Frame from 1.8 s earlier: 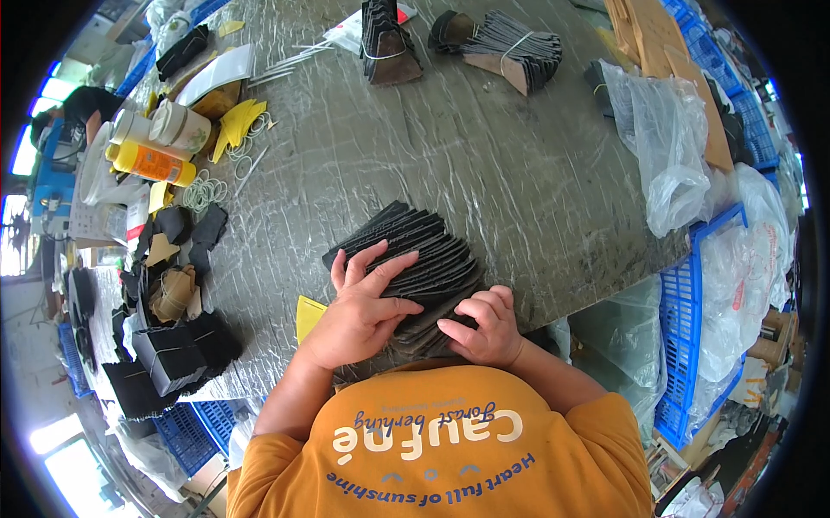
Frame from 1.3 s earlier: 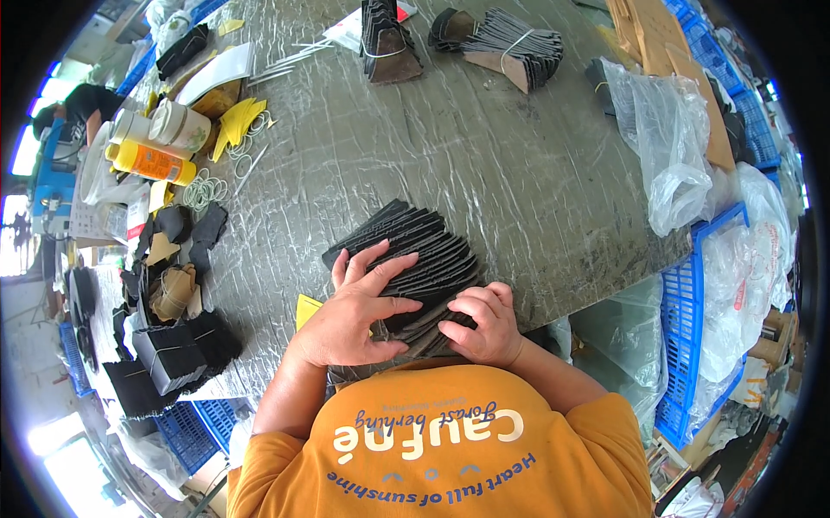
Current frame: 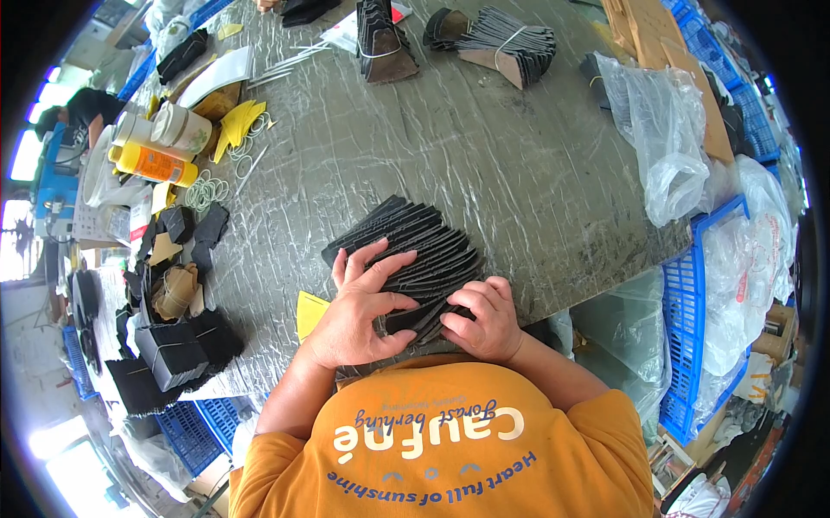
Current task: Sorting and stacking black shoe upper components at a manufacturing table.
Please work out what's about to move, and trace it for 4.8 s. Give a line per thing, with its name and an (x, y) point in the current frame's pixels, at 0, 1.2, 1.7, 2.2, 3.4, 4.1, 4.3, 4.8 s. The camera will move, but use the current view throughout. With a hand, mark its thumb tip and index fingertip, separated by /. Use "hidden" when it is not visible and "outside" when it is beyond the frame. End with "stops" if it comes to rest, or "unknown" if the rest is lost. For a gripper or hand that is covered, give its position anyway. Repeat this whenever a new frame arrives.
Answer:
stack of black shoe pieces with white markings: (412, 263) (406, 255) (422, 190) (432, 186) (434, 178) stops
bundle of black and brown shoe pieces: (508, 48) (508, 48) (508, 48) (508, 48) (365, 267) (331, 299) (320, 292) (318, 282)
white rubber band: (506, 43) (506, 43) (506, 43) (506, 43) (372, 276) (354, 258) (334, 257) hidden
left hand: (400, 339)/(409, 313) (382, 293)/(363, 247) (389, 163)/(380, 142) (451, 270)/(454, 221) (349, 293)/(346, 292) (282, 195)/(292, 201) (276, 205)/(288, 206) (256, 250)/(259, 264)
right hand: (449, 326)/(446, 321) (436, 327)/(420, 305) (442, 247)/(432, 178) (503, 94)/(527, 30) (408, 262)/(376, 238) (383, 318)/(337, 272) (367, 308)/(332, 255) (349, 292)/(333, 249)

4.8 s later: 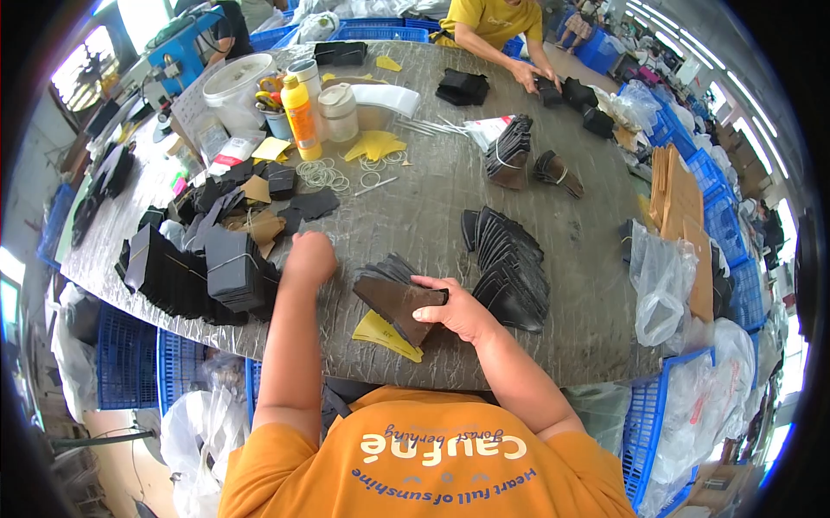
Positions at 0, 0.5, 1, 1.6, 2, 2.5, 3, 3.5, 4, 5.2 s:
bundle of black and brown shoe pieces: (396, 298) (401, 251) (393, 244) stops
yellow template: (383, 335) (383, 335) (383, 335) (403, 365) (444, 353) (422, 327) (423, 327) (422, 334) (420, 343) (419, 343)
single black shoe piece with brown back: hidden hidden hidden (377, 298) (415, 323) (443, 344) (434, 333) (425, 323) hidden hidden
white marking pen: (376, 186) (376, 186) (376, 186) (376, 186) (376, 186) (376, 186) (390, 191) (444, 348) (437, 367) (434, 370)
left hand: (340, 248)/(332, 261) (402, 240)/(400, 227) (392, 275)/(423, 223) (353, 300)/(334, 271) (370, 339)/(380, 338) (406, 361)/(412, 332) (411, 369)/(415, 350) (406, 366)/(405, 347) (402, 374)/(403, 360) (395, 360)/(403, 338)
right hand: (414, 318)/(410, 282) (399, 277)/(413, 239) (385, 278)/(391, 267) (417, 375)/(423, 358) (449, 358)/(447, 339) (408, 235)/(404, 223) (410, 191)/(406, 192) (440, 362)/(440, 331) (437, 373)/(434, 345) (434, 369)/(437, 354)

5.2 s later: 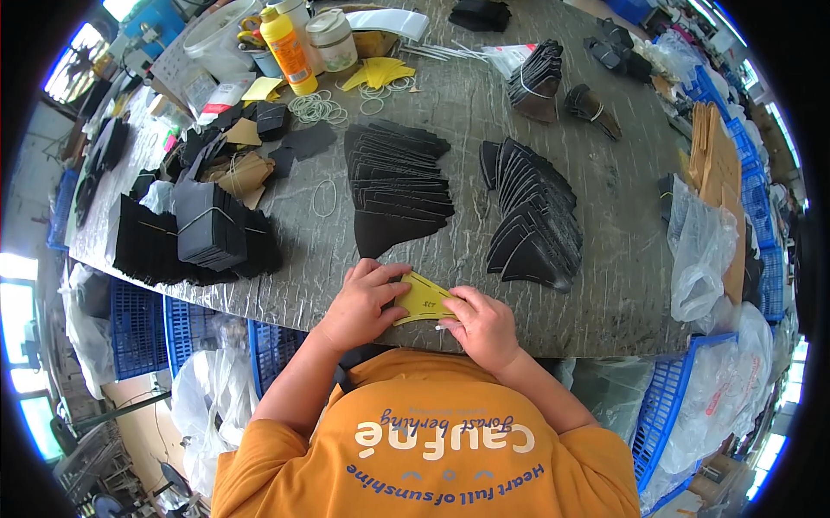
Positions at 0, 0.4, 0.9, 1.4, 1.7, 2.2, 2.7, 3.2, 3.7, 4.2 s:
yellow template: (423, 299) (421, 300) (421, 300) (422, 300) (417, 291) (427, 299) (419, 302) (429, 302) (426, 336) (338, 257)
white marking pen: (442, 328) (442, 328) (441, 328) (477, 299) (420, 317) (478, 312) (439, 277) (491, 306) (400, 221) (454, 284)
left hand: (399, 314)/(407, 289) (398, 316)/(405, 286) (394, 316)/(406, 287) (393, 315)/(404, 288) (397, 313)/(405, 290) (394, 312)/(405, 289) (394, 314)/(405, 291) (395, 313)/(403, 289) (394, 350)/(401, 339) (330, 282)/(328, 268)
right hand: (443, 325)/(447, 308) (445, 327)/(450, 310) (443, 325)/(448, 310) (459, 299)/(461, 306) (408, 324)/(414, 317) (469, 313)/(475, 314) (428, 279)/(431, 277) (481, 306)/(486, 305) (422, 222)/(407, 213) (444, 313)/(443, 300)

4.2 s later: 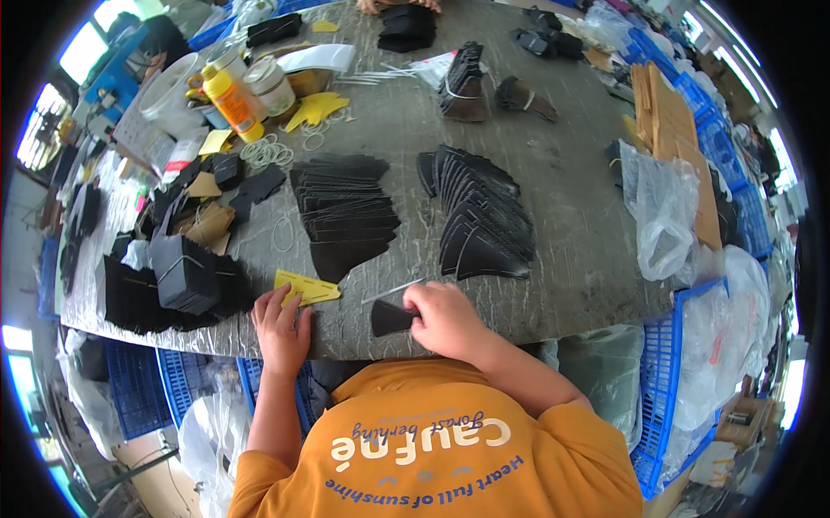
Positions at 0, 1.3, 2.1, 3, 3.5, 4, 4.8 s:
stack of black shoe pieces with white markings: (480, 215) (464, 208) (462, 232) (454, 231) (458, 223) (463, 222) (478, 227)
single black shoe piece with brown back: (393, 319) (461, 259) (457, 278) hidden hidden hidden hidden
left hand: (303, 313)/(297, 300) (449, 151)/(430, 162) (432, 173)/(448, 187) (433, 190)/(442, 167) (419, 211)/(436, 179) (451, 285)/(425, 219) (440, 281)/(431, 230)
right hand: (413, 322)/(408, 310) (465, 280)/(485, 203) (461, 290)/(489, 204) (443, 280)/(465, 193) (450, 268)/(476, 182) (459, 284)/(476, 186) (486, 281)/(519, 243)

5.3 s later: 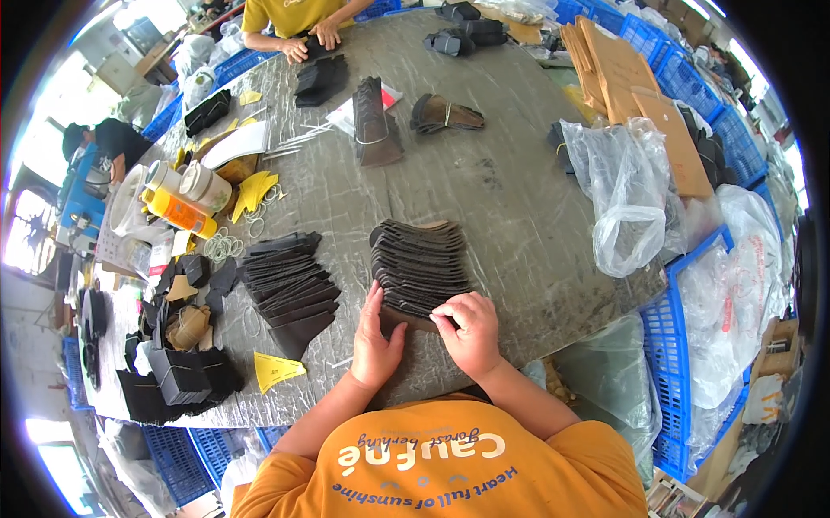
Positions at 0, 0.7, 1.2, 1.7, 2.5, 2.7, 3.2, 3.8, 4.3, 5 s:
left hand: (401, 329)/(377, 290) (402, 331)/(379, 292) (399, 330)/(379, 293) (398, 329)/(381, 293) (395, 330)/(377, 283) (405, 329)/(377, 272) (388, 310)/(357, 260) (375, 287)/(360, 251) (359, 277)/(353, 250) (367, 280)/(366, 258)
right hand: (434, 319)/(439, 316) (443, 312)/(450, 306) (424, 309)/(427, 307) (432, 295)/(436, 290) (428, 290)/(431, 285) (429, 286)/(432, 282) (456, 289)/(459, 272) (456, 282)/(456, 271) (441, 289)/(444, 268) (429, 288)/(438, 278)

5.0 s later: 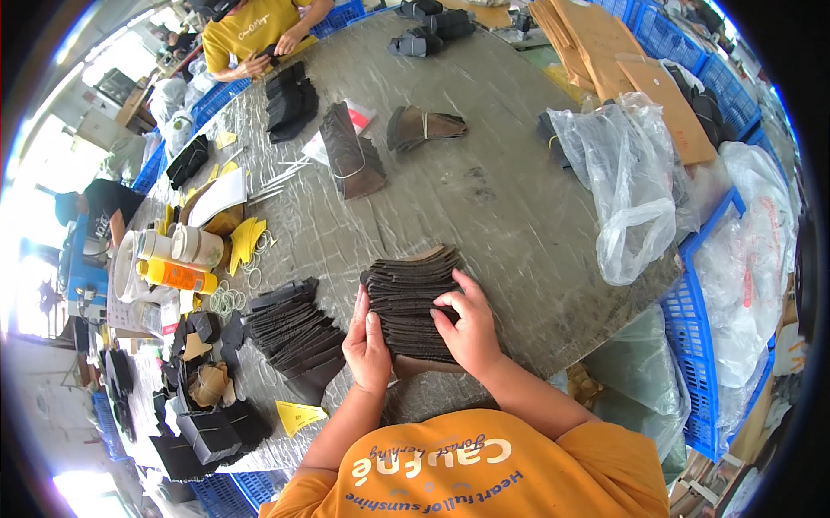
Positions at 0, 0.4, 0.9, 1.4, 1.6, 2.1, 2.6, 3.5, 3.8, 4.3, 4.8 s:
stack of black shoe pieces with white markings: (414, 308) (417, 310) (415, 311) (415, 311) (416, 308) (414, 311) (416, 308) (411, 324) (406, 332) (408, 321) (407, 313)
left hand: (370, 315)/(366, 292) (367, 320)/(365, 300) (368, 320)/(366, 301) (361, 324)/(363, 297) (369, 329)/(364, 295) (343, 282)/(355, 264) (349, 276)/(360, 253) (418, 376)/(358, 305) (423, 372)/(357, 305) (368, 285)/(394, 261) (418, 374)/(377, 279)
right hand: (434, 314)/(441, 303) (468, 318)/(466, 309) (461, 304)/(463, 296) (452, 314)/(451, 302) (448, 315)/(447, 303) (452, 280)/(449, 269) (445, 283)/(449, 277) (409, 348)/(395, 269) (433, 386)/(393, 293) (419, 356)/(400, 279) (426, 350)/(406, 268)

